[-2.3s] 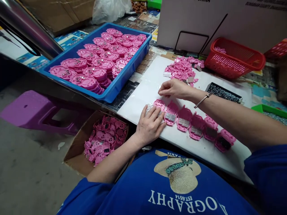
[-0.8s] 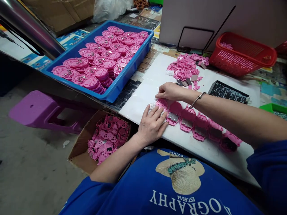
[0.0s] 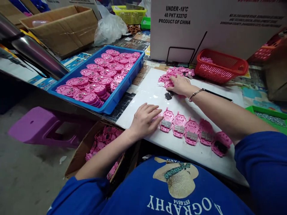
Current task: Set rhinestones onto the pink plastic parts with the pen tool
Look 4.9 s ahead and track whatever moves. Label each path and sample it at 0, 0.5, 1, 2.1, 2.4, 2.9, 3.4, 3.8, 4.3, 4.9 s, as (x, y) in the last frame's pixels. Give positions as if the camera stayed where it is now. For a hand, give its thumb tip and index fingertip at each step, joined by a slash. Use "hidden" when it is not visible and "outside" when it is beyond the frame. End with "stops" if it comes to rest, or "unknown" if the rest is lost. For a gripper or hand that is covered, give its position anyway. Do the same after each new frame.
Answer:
handful of small pink plastic clips: (171, 80) (170, 74) (161, 94) (156, 109) (151, 116) hidden hidden hidden (145, 123) hidden
small pink plastic clip: hidden hidden hidden (166, 99) (162, 105) (156, 110) stops
left hand: (162, 118)/(163, 112) (156, 78)/(161, 81) (160, 85)/(166, 85) (165, 96)/(162, 102) (163, 104)/(160, 109) (155, 125)/(154, 120) (155, 125)/(155, 121) (155, 125)/(155, 122) (158, 131)/(153, 103) (163, 121)/(163, 125)
right hand: (166, 88)/(170, 80) (169, 78)/(168, 75) (163, 89)/(160, 90) (169, 100)/(167, 97) (164, 106)/(164, 106) (158, 111)/(159, 112) (156, 111)/(157, 113) (158, 110)/(158, 113) (150, 121)/(147, 122) (166, 123)/(163, 122)

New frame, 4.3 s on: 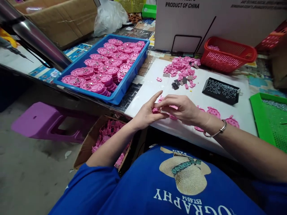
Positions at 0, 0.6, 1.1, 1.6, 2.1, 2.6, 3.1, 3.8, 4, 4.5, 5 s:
handful of small pink plastic clips: (156, 110) hidden hidden hidden hidden hidden hidden (168, 110) (173, 109) hidden hidden
small pink plastic clip: hidden (174, 103) (175, 103) (176, 102) (176, 103) (179, 100) (177, 100) stops
left hand: (169, 116)/(162, 91) (176, 105)/(173, 111) (176, 103)/(168, 112) (178, 104)/(175, 105) (177, 102)/(173, 108) (177, 117)/(175, 109) (174, 116)/(173, 113) (177, 94)/(181, 98) (179, 88)/(185, 98) (194, 103)/(182, 115) (194, 113)/(188, 116)
right hand: (161, 107)/(158, 108) (178, 108)/(174, 107) (182, 106)/(181, 103) (179, 105)/(177, 105) (179, 107)/(176, 102) (183, 100)/(180, 100) (178, 101)/(177, 104) (179, 99)/(177, 101) (175, 112)/(172, 110) (197, 112)/(190, 111) (195, 115)/(192, 113)

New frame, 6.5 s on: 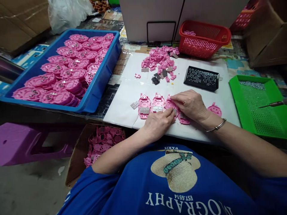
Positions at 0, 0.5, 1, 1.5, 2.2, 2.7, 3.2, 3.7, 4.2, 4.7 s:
small pink plastic clip: hidden hidden hidden hidden (187, 105) (190, 106) (187, 100) (183, 101) stops
left hand: (174, 118)/(175, 112) (175, 118)/(175, 113) (174, 118)/(175, 113) (160, 86)/(174, 90) (191, 106)/(181, 114) (191, 103)/(186, 116) (189, 122)/(188, 114) stops
right hand: (172, 100)/(171, 100) (173, 99)/(173, 101) (173, 98)/(173, 102) (173, 109)/(168, 108) (193, 105)/(191, 106) (195, 112)/(191, 107) (190, 100)/(187, 101) (184, 102)/(182, 103) (184, 102)/(182, 103) (183, 101)/(184, 104)

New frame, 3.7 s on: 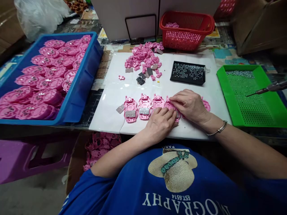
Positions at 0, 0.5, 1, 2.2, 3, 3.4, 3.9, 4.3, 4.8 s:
small pink plastic clip: hidden hidden hidden (188, 96) (182, 93) (182, 93) (179, 95) (182, 96) (179, 95)
left hand: (178, 121)/(177, 112) (178, 121)/(177, 112) (177, 121)/(176, 112) (189, 119)/(190, 110) (186, 118)/(190, 112) stops
right hand: (171, 100)/(170, 102) (171, 100)/(170, 102) (171, 99)/(173, 103) (191, 97)/(188, 97) (186, 90)/(183, 91) (183, 90)/(179, 91) (180, 93)/(178, 96) (183, 95)/(182, 97) (178, 96)/(180, 99)

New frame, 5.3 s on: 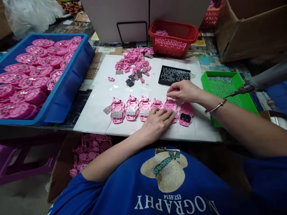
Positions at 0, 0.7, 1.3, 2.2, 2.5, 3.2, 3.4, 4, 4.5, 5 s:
small pink plastic clip: (170, 97) (177, 92) (173, 99) (170, 101) stops
right hand: (167, 95)/(167, 96) (175, 93)/(171, 90) (175, 100)/(173, 101) (173, 103)/(170, 105) (172, 102)/(172, 106) (170, 101)/(171, 104) (170, 101)/(171, 104) (170, 101)/(169, 102) stops

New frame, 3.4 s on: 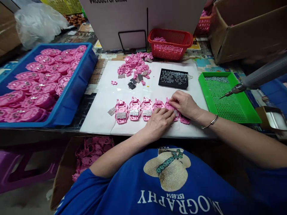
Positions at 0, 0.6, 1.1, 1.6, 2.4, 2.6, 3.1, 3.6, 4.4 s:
small pink plastic clip: hidden hidden hidden hidden (142, 80) (144, 81) (190, 102) stops
left hand: (171, 119)/(175, 114) (172, 119)/(175, 114) (171, 119)/(175, 114) (172, 119)/(175, 114) (172, 119)/(175, 114) (172, 119)/(175, 114) (181, 122)/(184, 116) (184, 122)/(188, 115) (187, 121)/(188, 115)
right hand: (170, 101)/(171, 104) (170, 101)/(170, 101) (170, 101)/(170, 104) (170, 101)/(169, 103) (143, 83)/(141, 81) (147, 84)/(145, 82) (192, 103)/(191, 104) (188, 104)/(185, 105) (188, 103)/(187, 108)

